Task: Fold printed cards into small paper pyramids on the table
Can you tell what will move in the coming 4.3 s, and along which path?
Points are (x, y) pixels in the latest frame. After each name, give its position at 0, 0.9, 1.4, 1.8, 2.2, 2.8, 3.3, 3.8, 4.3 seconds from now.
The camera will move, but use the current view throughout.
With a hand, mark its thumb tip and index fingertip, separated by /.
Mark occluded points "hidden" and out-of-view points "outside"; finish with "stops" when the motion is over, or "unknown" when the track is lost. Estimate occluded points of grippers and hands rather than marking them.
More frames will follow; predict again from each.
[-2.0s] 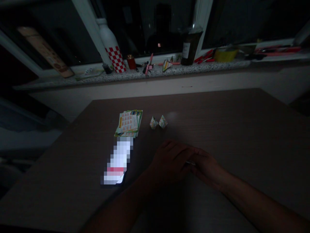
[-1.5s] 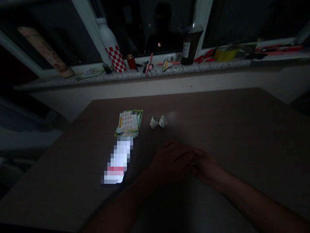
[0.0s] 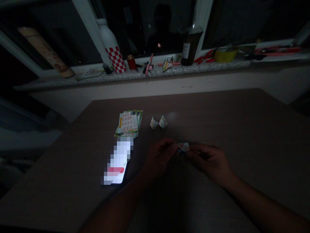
small folded printed card: (183, 148) (186, 153) (187, 156) (189, 162) (188, 162) (187, 154) (189, 158) (190, 161) (190, 163)
left hand: (177, 145)/(177, 149) (181, 154)/(181, 159) (185, 155)/(184, 161) (188, 158)/(186, 169) (188, 157)/(185, 166) (184, 158)/(184, 158) (184, 162)/(187, 160) (187, 168)/(189, 171) (185, 167)/(188, 167)
right hand: (186, 154)/(184, 153) (188, 154)/(189, 157) (188, 157)/(189, 162) (190, 157)/(195, 168) (191, 156)/(196, 168) (194, 158)/(190, 154) (196, 162)/(195, 160) (194, 167)/(193, 169) (199, 165)/(198, 167)

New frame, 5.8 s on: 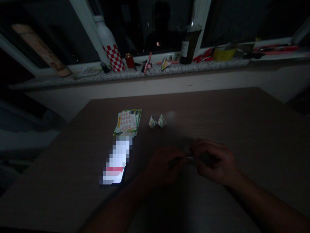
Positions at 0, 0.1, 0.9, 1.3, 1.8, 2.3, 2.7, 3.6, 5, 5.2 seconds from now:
small folded printed card: (189, 159) (189, 158) (190, 157) (188, 156) (181, 152) (185, 152) (185, 152) (190, 158) (179, 148) (182, 149)
left hand: (186, 162)/(187, 163) (186, 160)/(186, 162) (189, 161)/(190, 163) (183, 155)/(186, 157) (180, 147)/(178, 152) (182, 157)/(182, 151) (182, 155)/(181, 156) (185, 161)/(188, 161) (176, 146)/(176, 147) (180, 148)/(180, 151)
right hand: (196, 160)/(196, 161) (196, 159)/(196, 160) (194, 159)/(196, 161) (194, 158)/(196, 162) (190, 158)/(188, 154) (194, 155)/(193, 155) (193, 155)/(192, 154) (194, 162)/(193, 158) (188, 148)/(190, 149) (185, 146)/(187, 146)

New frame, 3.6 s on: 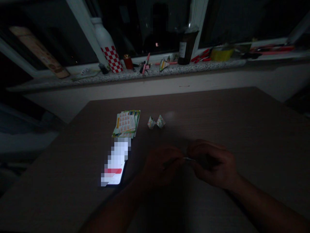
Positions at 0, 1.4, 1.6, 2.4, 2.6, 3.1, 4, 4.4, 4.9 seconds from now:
small folded printed card: (188, 159) (177, 148) (180, 150) (177, 151) (177, 152) (178, 154) (179, 154) (179, 153) (181, 150)
left hand: (183, 161)/(186, 162) (175, 146)/(174, 148) (179, 149)/(178, 151) (176, 155)/(175, 153) (176, 155)/(176, 154) (176, 155)/(175, 154) (177, 159)/(176, 157) (173, 156)/(172, 155) (175, 150)/(175, 152)
right hand: (191, 162)/(190, 159) (186, 148)/(188, 149) (183, 146)/(185, 147) (182, 154)/(178, 154) (182, 154)/(178, 154) (185, 156)/(182, 155) (183, 158)/(180, 159) (187, 153)/(185, 154) (184, 153)/(182, 152)

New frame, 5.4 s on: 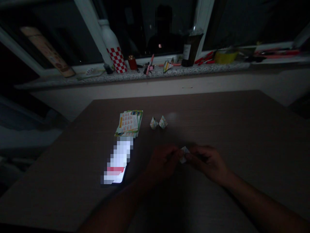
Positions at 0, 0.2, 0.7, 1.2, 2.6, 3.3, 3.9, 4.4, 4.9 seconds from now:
small folded printed card: (184, 154) (184, 154) (185, 153) (184, 151) (185, 159) (186, 163) (185, 156) (189, 148) (193, 145)
left hand: (183, 152)/(180, 161) (184, 151)/(181, 160) (184, 151)/(182, 160) (184, 153)/(182, 158) (184, 156)/(185, 159) (183, 156)/(183, 158) (176, 150)/(177, 151) (172, 149)/(173, 151) (176, 155)/(176, 157)
right hand: (186, 156)/(185, 161) (187, 158)/(185, 162) (188, 156)/(187, 163) (190, 152)/(189, 152) (189, 159)/(188, 162) (190, 157)/(188, 162) (193, 151)/(190, 152) (200, 144)/(197, 145) (206, 137)/(202, 139)

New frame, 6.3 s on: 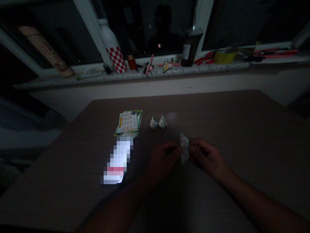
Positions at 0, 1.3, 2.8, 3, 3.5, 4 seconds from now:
small folded printed card: (185, 148) (187, 155) (188, 156) (188, 155) (188, 157) (188, 160)
left hand: (183, 149)/(183, 154) (185, 154)/(182, 158) (183, 159)/(184, 160) (184, 158)/(185, 158) (185, 159)/(184, 160) (186, 163)/(187, 163)
right hand: (189, 147)/(187, 150) (191, 147)/(192, 159) (195, 159)/(192, 159) (194, 159)/(192, 158) (195, 162)/(193, 162) (193, 164)/(190, 163)

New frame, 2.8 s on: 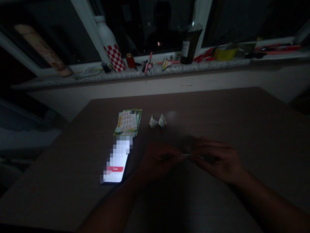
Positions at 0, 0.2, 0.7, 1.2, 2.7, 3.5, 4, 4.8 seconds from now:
small folded printed card: (187, 155) (187, 154) (187, 156) (188, 159) (190, 168) (190, 156) (191, 159) (188, 156)
left hand: (182, 158)/(183, 159) (183, 157)/(184, 157) (185, 158)/(184, 159) (185, 162)/(186, 162) (188, 167)/(188, 168) (183, 160)/(184, 160) (187, 162)/(187, 162) (183, 158)/(184, 159)
right hand: (194, 158)/(191, 158) (194, 158)/(191, 157) (195, 160)/(192, 161) (192, 163)/(189, 162) (190, 167)/(191, 169) (193, 161)/(192, 159) (195, 162)/(194, 160) (195, 159)/(193, 156)

